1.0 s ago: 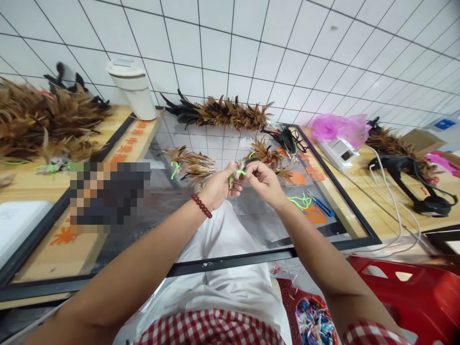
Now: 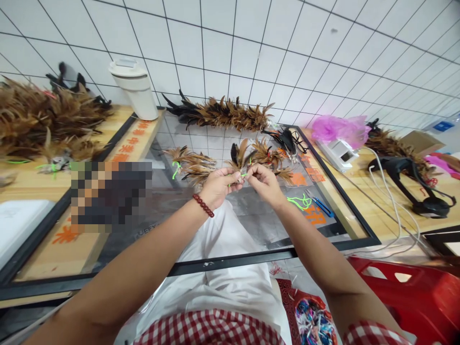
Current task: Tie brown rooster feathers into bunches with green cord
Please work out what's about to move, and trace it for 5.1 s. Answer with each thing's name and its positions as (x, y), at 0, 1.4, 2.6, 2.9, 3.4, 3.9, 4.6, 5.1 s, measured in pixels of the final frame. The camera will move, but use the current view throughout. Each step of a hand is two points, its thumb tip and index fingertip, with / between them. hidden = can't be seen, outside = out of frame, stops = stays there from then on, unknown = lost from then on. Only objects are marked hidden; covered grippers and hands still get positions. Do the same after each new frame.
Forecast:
brown feather bunch with green cord: (240, 161) (247, 167) (246, 163) (242, 163) (243, 160) (245, 164) (261, 165) (251, 170)
left hand: (244, 174)/(238, 174) (245, 180)/(239, 171) (247, 179)/(244, 179) (249, 181)/(245, 183) (245, 177)/(242, 175) (249, 177)/(244, 181) (235, 170)/(231, 166) (268, 213)/(253, 220)
right hand: (245, 177)/(248, 179) (249, 174)/(248, 180) (248, 176)/(248, 181) (247, 177)/(246, 182) (246, 174)/(246, 181) (241, 180)/(245, 184) (266, 156)/(266, 165) (244, 158)/(239, 160)

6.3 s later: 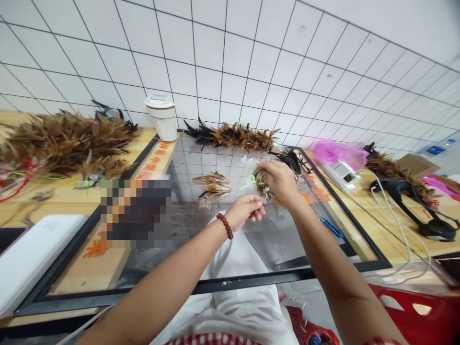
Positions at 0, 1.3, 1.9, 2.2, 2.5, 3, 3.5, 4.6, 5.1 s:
brown feather bunch with green cord: (257, 178) (247, 182) (248, 182) (255, 183) (257, 183) (251, 178) (250, 177) (260, 185) (259, 184)
left hand: (263, 202)/(265, 203) (254, 190)/(249, 190) (253, 187)/(246, 190) (258, 194)/(253, 192) (257, 193)/(253, 194) (256, 192)/(251, 191) (254, 193)/(251, 192) (261, 196)/(256, 199) (260, 196)/(257, 196)
right hand: (267, 171)/(255, 169) (255, 194)/(256, 198) (250, 200)/(252, 201) (254, 198)/(257, 199) (255, 198)/(258, 199) (255, 198)/(254, 195) (261, 189)/(263, 194) (256, 197)/(255, 196) (255, 196)/(256, 197)

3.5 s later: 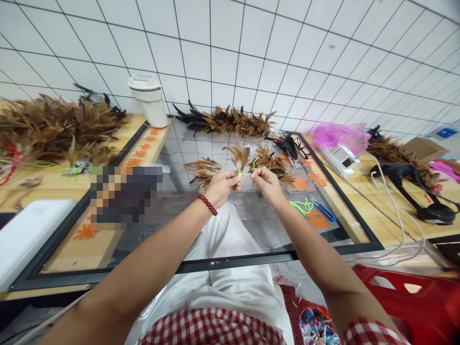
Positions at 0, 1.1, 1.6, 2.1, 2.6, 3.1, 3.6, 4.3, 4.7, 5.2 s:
brown feather bunch with green cord: (239, 161) (250, 169) (249, 168) (247, 166) (247, 167) (248, 169) (246, 166) (263, 181) (255, 171) (255, 171)
left hand: (245, 178)/(241, 177) (251, 181)/(247, 184) (250, 181)/(248, 181) (249, 180)/(248, 181) (248, 179)/(245, 183) (247, 179)/(244, 184) (244, 178)/(242, 183) (249, 191)/(248, 195) (252, 190)/(249, 191) (245, 181)/(244, 185)
right hand: (251, 174)/(254, 179) (247, 182)/(247, 182) (246, 182)/(247, 183) (248, 179)/(249, 181) (252, 178)/(250, 178) (253, 177)/(252, 177) (247, 180)/(245, 183) (274, 162)/(273, 163) (250, 185)/(254, 185) (262, 177)/(261, 180)

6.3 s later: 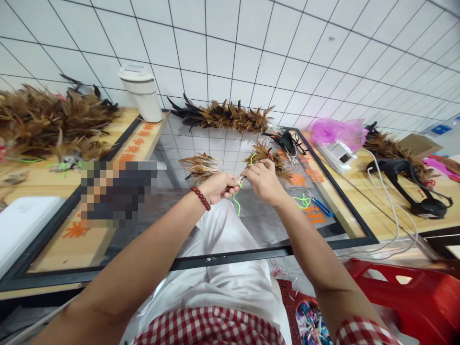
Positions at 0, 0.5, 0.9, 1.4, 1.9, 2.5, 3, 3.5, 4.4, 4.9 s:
brown feather bunch with green cord: (248, 174) (251, 183) (251, 186) (226, 177) (231, 181) (234, 190) (228, 180) (238, 199) (233, 183) (233, 181)
left hand: (241, 185)/(239, 185) (245, 171)/(245, 177) (250, 174)/(244, 185) (224, 154)/(224, 160) (243, 169)/(241, 175) (252, 180)/(245, 188) (237, 174)/(238, 180) (261, 196)/(257, 202) (246, 168)/(242, 178) (245, 170)/(242, 173)
right hand: (249, 178)/(240, 176) (245, 173)/(245, 180) (242, 178)/(243, 187) (246, 185)/(238, 183) (255, 174)/(249, 173) (243, 175)/(245, 178) (251, 179)/(251, 184) (249, 178)/(250, 182) (252, 171)/(248, 163) (248, 175)/(248, 177)

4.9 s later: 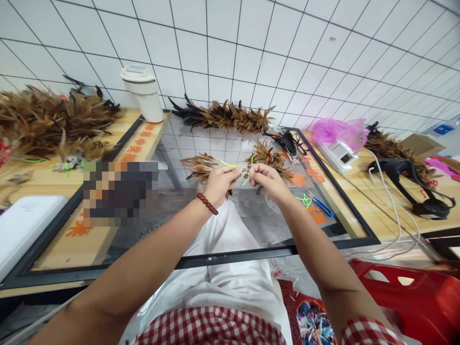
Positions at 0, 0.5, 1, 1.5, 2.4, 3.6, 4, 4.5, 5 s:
left hand: (247, 169)/(243, 173) (249, 172)/(246, 178) (253, 184)/(249, 191) (249, 182)/(248, 192) (245, 177)/(245, 180) (241, 171)/(241, 173) (243, 168)/(239, 170) (233, 166)/(229, 172) (232, 163)/(232, 173)
right hand: (249, 175)/(249, 177) (250, 174)/(251, 176) (249, 178)/(254, 172) (250, 176)/(245, 172) (245, 181)/(249, 182) (244, 175)/(243, 173) (251, 177)/(252, 178) (247, 192)/(246, 193) (252, 185)/(253, 186)

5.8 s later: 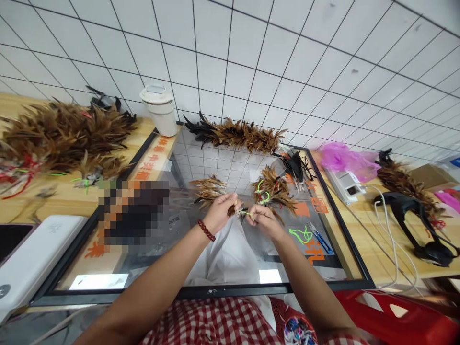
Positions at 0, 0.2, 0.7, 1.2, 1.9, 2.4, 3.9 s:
brown feather bunch with green cord: (236, 210) (238, 210) (249, 210) (252, 208) (272, 203) (272, 203) hidden
loose green cord: (301, 235) (301, 235) (301, 235) (301, 235) (299, 235) (274, 233) (232, 236)
left hand: (239, 194)/(235, 206) (237, 192)/(238, 201) (252, 213)/(255, 211) (245, 209)/(250, 207) (244, 206)/(249, 200) (232, 193)/(235, 188) (221, 182)/(220, 186)
right hand: (252, 217)/(254, 221) (256, 217)/(256, 220) (251, 215)/(253, 220) (253, 210)/(249, 209) (300, 224)/(299, 222) (279, 228)/(279, 232) (218, 186)/(226, 190)

